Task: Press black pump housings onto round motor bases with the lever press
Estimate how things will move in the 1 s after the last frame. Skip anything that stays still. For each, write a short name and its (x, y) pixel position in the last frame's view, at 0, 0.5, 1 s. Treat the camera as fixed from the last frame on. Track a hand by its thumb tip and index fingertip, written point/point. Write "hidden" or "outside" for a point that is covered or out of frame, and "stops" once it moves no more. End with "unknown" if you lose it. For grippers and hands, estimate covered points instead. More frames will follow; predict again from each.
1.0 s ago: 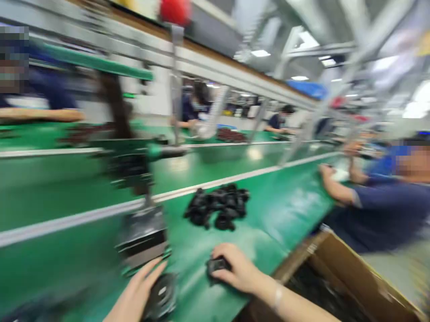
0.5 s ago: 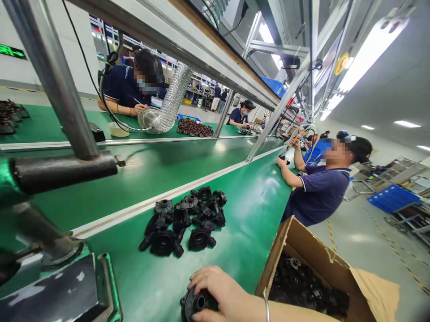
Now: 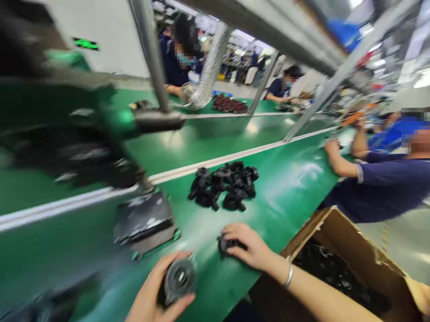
round motor base: (179, 280) (178, 288) (168, 296)
black pump housing: (230, 243) (189, 274) (178, 286)
left hand: (192, 292)/(182, 255) (191, 314)/(173, 258) (190, 312)/(173, 253)
right hand: (230, 253)/(226, 240) (188, 281)/(186, 264) (179, 299)/(173, 282)

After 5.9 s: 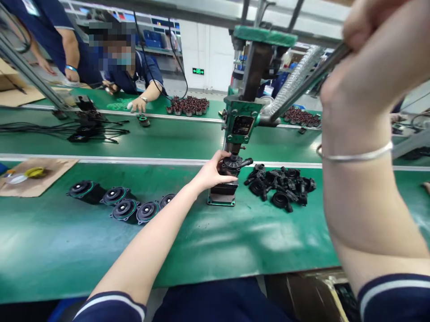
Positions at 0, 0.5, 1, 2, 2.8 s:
round motor base: (227, 175) (265, 237) (312, 220) hidden hidden
black pump housing: (232, 164) (273, 232) (328, 218) hidden hidden
round motor base: (168, 201) (168, 201) (168, 201) (227, 220) (225, 226)
black pump housing: hidden hidden hidden (270, 224) (233, 218)
left hand: (237, 179)/(231, 157) (273, 247)/(274, 225) (275, 256)/(282, 220) (233, 233)/(227, 201) (235, 238)/(228, 211)

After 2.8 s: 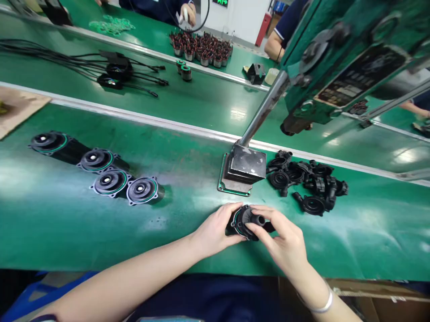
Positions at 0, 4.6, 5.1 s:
round motor base: (236, 222) (273, 162) (281, 166)
black pump housing: (254, 221) (295, 148) (309, 155)
left hand: (246, 239)/(244, 205) (275, 167)/(266, 137) (274, 175)/(267, 141)

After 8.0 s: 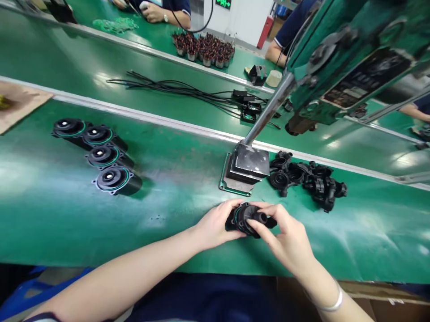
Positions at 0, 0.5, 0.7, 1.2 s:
right hand: (256, 222)/(264, 218) (247, 222)/(254, 214) stops

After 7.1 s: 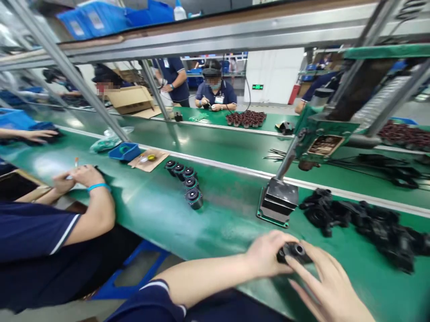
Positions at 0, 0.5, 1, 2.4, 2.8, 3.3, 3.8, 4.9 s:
round motor base: (194, 197) (194, 197) (194, 197) (194, 197) (246, 222) (277, 241) (278, 242) (268, 238)
black pump housing: hidden hidden hidden hidden (366, 245) (313, 226) (301, 250) (281, 236)
round motor base: (179, 168) (179, 168) (180, 168) (193, 192) stops
left hand: (299, 274)/(298, 242) (189, 156)/(187, 150) (190, 164)/(189, 164) (223, 224)/(226, 193) (251, 235)/(259, 212) (282, 256)/(277, 221) (282, 259)/(274, 221) (282, 259)/(279, 227)

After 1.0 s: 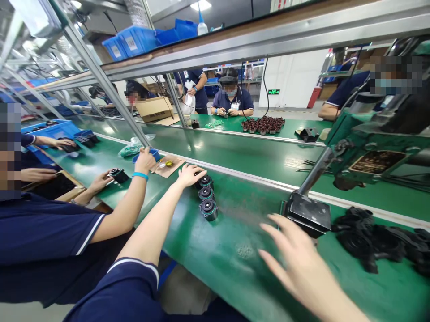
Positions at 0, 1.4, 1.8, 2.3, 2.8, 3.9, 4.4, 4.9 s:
round motor base: (208, 208) (208, 208) (266, 241) (305, 270) (307, 272) (294, 266) stops
black pump housing: hidden hidden outside (352, 257) (338, 286) (313, 267) stops
round motor base: (196, 175) (208, 202) stops
left hand: (206, 172)/(205, 172) (242, 243)/(245, 207) (272, 259)/(283, 233) (313, 292)/(306, 246) (314, 297)/(301, 245) (314, 297)/(308, 253) stops
right hand: (270, 255)/(268, 227) (348, 245)/(344, 226) (406, 284)/(406, 277) (364, 270)/(358, 260) (335, 292)/(332, 275) (312, 276)/(310, 259) stops

